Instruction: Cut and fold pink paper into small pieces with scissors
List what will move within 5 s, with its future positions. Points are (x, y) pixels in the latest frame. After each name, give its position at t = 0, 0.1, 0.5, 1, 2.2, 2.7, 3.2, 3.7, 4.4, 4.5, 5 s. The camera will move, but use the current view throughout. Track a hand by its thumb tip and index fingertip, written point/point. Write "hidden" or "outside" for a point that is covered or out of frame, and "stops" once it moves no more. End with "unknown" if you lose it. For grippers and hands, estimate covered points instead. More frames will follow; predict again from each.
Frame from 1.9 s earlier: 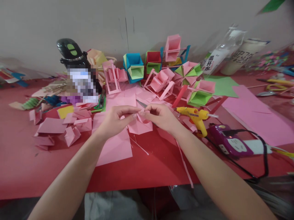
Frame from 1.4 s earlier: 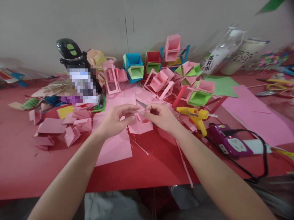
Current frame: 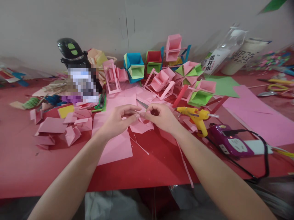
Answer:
folded pink paper piece: (141, 122) (141, 122) (139, 119) (138, 118) (139, 120) (139, 120) (139, 120) (140, 118) (137, 112) stops
left hand: (140, 116)/(142, 111) (140, 116)/(142, 111) (135, 113)/(137, 110) (134, 112)/(134, 110) (133, 116)/(139, 111) (134, 117)/(139, 111) (140, 115)/(140, 112) (139, 113)/(135, 107) (133, 108)/(131, 104) (133, 108)/(131, 104) (130, 106)/(129, 102)
right hand: (139, 114)/(148, 117) (138, 115)/(148, 117) (139, 115)/(142, 109) (138, 118)/(137, 116) (139, 116)/(141, 114) (140, 115)/(140, 114) (140, 115)/(141, 114) (142, 109)/(145, 104) (143, 107)/(149, 115) (145, 105)/(149, 115) (144, 106)/(147, 113)

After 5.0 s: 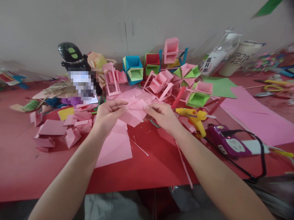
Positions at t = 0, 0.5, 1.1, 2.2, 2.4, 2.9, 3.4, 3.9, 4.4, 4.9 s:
folded pink paper piece: (135, 112) (136, 113) (139, 116) (140, 119) (140, 118) (138, 116) (136, 116) (136, 122) (139, 126) (140, 127)
left hand: (130, 108)/(128, 104) (131, 109)/(129, 104) (135, 112)/(133, 108) (140, 114)/(136, 114) (140, 114)/(136, 113) (137, 112)/(134, 110) (131, 111)/(130, 109) (136, 115)/(123, 122) (141, 118)/(126, 124) (142, 119)/(127, 124)
right hand: (143, 108)/(146, 115) (145, 106)/(146, 112) (144, 104)/(156, 116) (138, 112)/(151, 118) (137, 114)/(151, 119) (140, 110)/(150, 120) (142, 109)/(146, 117) (140, 114)/(142, 119) (139, 112)/(141, 116) (141, 109)/(144, 118)

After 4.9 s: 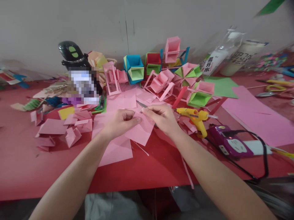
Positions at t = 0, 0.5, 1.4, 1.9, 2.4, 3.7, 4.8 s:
folded pink paper piece: (141, 127) (141, 130) (142, 132) (142, 134) (135, 114) (135, 111) (137, 115)
left hand: (143, 119)/(127, 124) (142, 119)/(131, 126) (144, 123)/(132, 128) (146, 125)/(135, 130) (132, 110)/(121, 117) (135, 111)/(129, 113) (134, 112)/(136, 112)
right hand: (141, 109)/(145, 118) (137, 115)/(140, 118) (138, 117)/(143, 120) (138, 115)/(142, 120) (135, 121)/(137, 107) (135, 122)/(141, 124) (137, 119)/(143, 124)

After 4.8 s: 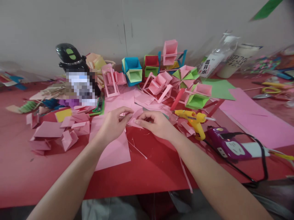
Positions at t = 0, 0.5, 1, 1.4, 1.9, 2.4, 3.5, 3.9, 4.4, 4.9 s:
folded pink paper piece: (135, 117) (137, 118) (135, 119) (134, 111) (141, 111) (140, 113) (140, 118) (140, 118) (140, 115) (140, 118)
left hand: (132, 114)/(134, 114) (136, 118)/(135, 114) (132, 121)/(134, 112) (132, 119)/(131, 106) (133, 111)/(133, 107) (137, 119)/(128, 103) (139, 121)/(134, 125) (138, 118)/(133, 125) (137, 116)/(136, 120) (138, 119)/(139, 121)
right hand: (134, 122)/(141, 127) (138, 115)/(144, 122) (135, 119)/(139, 119) (144, 119)/(138, 111) (152, 113)/(144, 106) (151, 111)/(146, 105) (136, 115)/(148, 120) (138, 114)/(145, 117) (142, 114)/(141, 108) (139, 119)/(149, 119)

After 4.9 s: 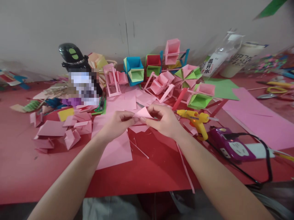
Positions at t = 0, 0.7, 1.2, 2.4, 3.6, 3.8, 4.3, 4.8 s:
folded pink paper piece: (142, 117) (138, 115) (135, 118) (141, 123) (140, 119) (141, 120) (142, 123) (142, 124)
left hand: (140, 119)/(141, 120) (138, 115)/(138, 116) (137, 111)/(138, 112) (137, 123)/(139, 122) (140, 119)/(140, 112) (141, 120)/(142, 113) (142, 118)/(143, 111) (143, 115)/(142, 115)
right hand: (141, 118)/(151, 119) (143, 117)/(141, 114) (137, 128)/(136, 123) (141, 119)/(138, 107) (145, 111)/(145, 112) (145, 112)/(143, 113) (145, 114)/(141, 114) (143, 115)/(143, 114)

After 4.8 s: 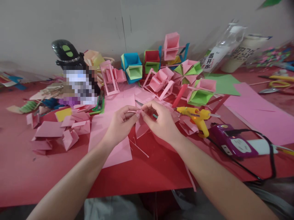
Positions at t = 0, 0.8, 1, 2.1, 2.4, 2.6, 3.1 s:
folded pink paper piece: (141, 122) (139, 122) (139, 121) (136, 117) (136, 112) stops
left hand: (142, 114)/(141, 113) (137, 112)/(134, 111) (137, 111)/(134, 112) (135, 108)/(132, 110) unknown
right hand: (142, 113)/(142, 113) (143, 114)/(137, 116) (143, 114)/(137, 117) (138, 118)/(134, 117) (143, 105)/(148, 103) (138, 111)/(146, 111) (136, 116)/(143, 99)

